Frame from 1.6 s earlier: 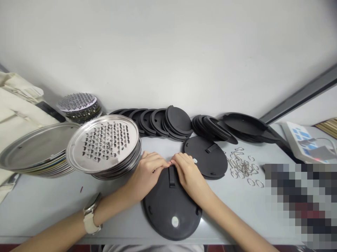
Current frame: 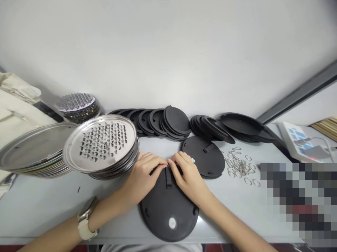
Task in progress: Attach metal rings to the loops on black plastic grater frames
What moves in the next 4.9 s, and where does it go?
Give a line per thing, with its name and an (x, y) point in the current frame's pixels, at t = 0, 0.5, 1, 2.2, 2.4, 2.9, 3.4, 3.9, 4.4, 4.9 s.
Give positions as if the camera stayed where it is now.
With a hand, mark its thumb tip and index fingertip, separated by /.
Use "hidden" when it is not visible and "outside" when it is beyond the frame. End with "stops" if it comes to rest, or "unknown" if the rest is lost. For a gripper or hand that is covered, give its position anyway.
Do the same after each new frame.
left hand: (164, 164)/(166, 168) (163, 163)/(165, 169) (163, 162)/(165, 171) (161, 164)/(166, 169) (161, 163)/(166, 169) (161, 164)/(165, 171) (162, 164)/(166, 170) (163, 164)/(167, 171) (163, 162)/(168, 167) (160, 165)/(166, 157)
right hand: (171, 161)/(172, 169) (170, 162)/(168, 171) (171, 164)/(169, 172) (169, 162)/(169, 171) (171, 161)/(171, 171) (171, 163)/(170, 172) (172, 163)/(170, 172) (175, 166)/(164, 163) (173, 163)/(167, 166) (173, 163)/(166, 162)

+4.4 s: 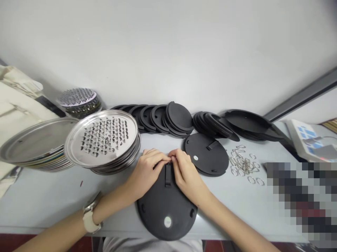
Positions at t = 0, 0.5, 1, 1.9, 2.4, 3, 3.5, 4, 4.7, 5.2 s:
round black plastic grater frame: (167, 200) (167, 201) (162, 190) (156, 187) stops
metal ring with clip: (171, 161) (168, 157) (169, 158) (167, 155) (167, 155) (166, 157) stops
left hand: (165, 158)/(169, 164) (162, 162)/(167, 153) (162, 178)/(164, 162) (169, 186)/(170, 172) (169, 184)/(168, 176) (169, 185)/(169, 175) (169, 187)/(169, 173) (169, 189)/(169, 174) (170, 188)/(169, 175) (170, 186)/(169, 174)
right hand: (174, 160)/(169, 163) (175, 159)/(167, 159) (176, 162)/(173, 163) (175, 161)/(168, 154) (176, 163)/(167, 155) (175, 164)/(166, 157) (174, 163)/(164, 155) (173, 163)/(163, 156) (173, 164)/(164, 156) (173, 166)/(167, 161)

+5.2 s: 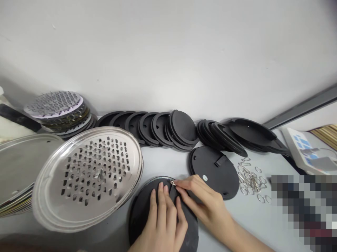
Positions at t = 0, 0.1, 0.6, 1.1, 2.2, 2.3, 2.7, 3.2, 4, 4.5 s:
metal ring with clip: (173, 183) (173, 183) (173, 183) (173, 182) (173, 182) (173, 182) (178, 185) (181, 185) (177, 184) (177, 183)
right hand: (183, 194)/(176, 188) (183, 194)/(176, 190) (183, 195)/(175, 188) (182, 196)/(177, 193) (183, 197)/(176, 195) (183, 197)/(177, 194) (182, 191)/(180, 189) (186, 190)/(183, 190) (181, 188)/(186, 198) (179, 185)/(184, 195)

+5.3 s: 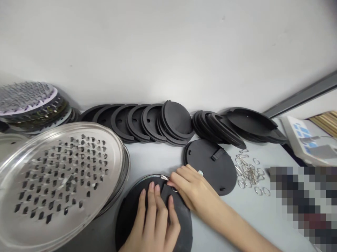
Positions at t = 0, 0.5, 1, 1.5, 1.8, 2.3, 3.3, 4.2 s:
round black plastic grater frame: (154, 225) (154, 225) (155, 225) (155, 225) (155, 225) (152, 219) (156, 235) (158, 233)
metal ring with clip: (168, 181) (166, 182) (170, 183) (170, 182) (171, 183) (174, 184) (175, 189) (176, 190)
left hand: (170, 219)/(170, 201) (169, 219)/(170, 200) (169, 218)/(171, 200) (169, 217)/(170, 201) (168, 216)/(170, 202) (167, 216)/(168, 195) (161, 186)/(173, 194) (156, 196)/(167, 203)
right hand: (170, 182)/(175, 191) (171, 183)/(174, 192) (173, 183)/(177, 192) (174, 184)/(178, 193) (176, 186)/(181, 196) (178, 186)/(183, 196) (179, 192)/(182, 199) (180, 195)/(181, 202)

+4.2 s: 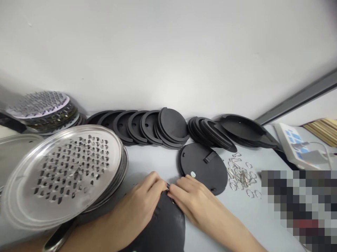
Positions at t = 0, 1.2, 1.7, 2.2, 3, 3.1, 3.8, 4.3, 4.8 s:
round black plastic grater frame: (151, 228) (152, 226) (152, 224) (151, 225) (150, 228) (149, 229) (149, 229) (149, 231) (147, 233)
metal ring with clip: (169, 188) (172, 195) (171, 194) (171, 193) (171, 196) (171, 197) (171, 196) (172, 196) (172, 192)
left hand: (151, 194)/(161, 201) (159, 192)/(168, 199) (161, 188)/(171, 194) (161, 187)/(168, 195) (163, 188)/(166, 200) (163, 188)/(166, 201) (163, 188)/(166, 200) (162, 190)/(168, 198) (161, 190)/(168, 196)
right hand: (173, 193)/(174, 200) (177, 196)/(177, 207) (175, 195)/(176, 206) (174, 194)/(176, 207) (175, 194)/(173, 203) (175, 194)/(173, 202) (177, 193)/(174, 203) (175, 198)/(179, 205) (181, 196)/(181, 190)

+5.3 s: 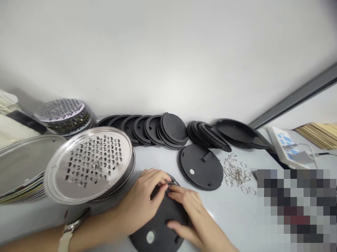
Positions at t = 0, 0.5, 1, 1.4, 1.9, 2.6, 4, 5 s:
round black plastic grater frame: (158, 213) (168, 218) (167, 216) (167, 214) (167, 215) (168, 214) (168, 213) (169, 216)
metal ring with clip: (173, 183) (167, 179) (165, 178) (166, 177) (166, 177) (166, 177) (168, 178) (169, 178)
left hand: (162, 183)/(169, 185) (159, 177)/(165, 178) (158, 177)/(162, 183) (157, 177)/(161, 183) (157, 177)/(160, 187) (158, 178)/(163, 187) (163, 177)/(163, 182) (166, 174)/(163, 183)
right hand: (169, 226)/(169, 199) (180, 184)/(174, 181) (174, 179)/(169, 180) (174, 179)/(172, 184) (173, 182)/(173, 188) (174, 185)/(168, 184) (176, 185)/(170, 188) (176, 180)/(171, 185)

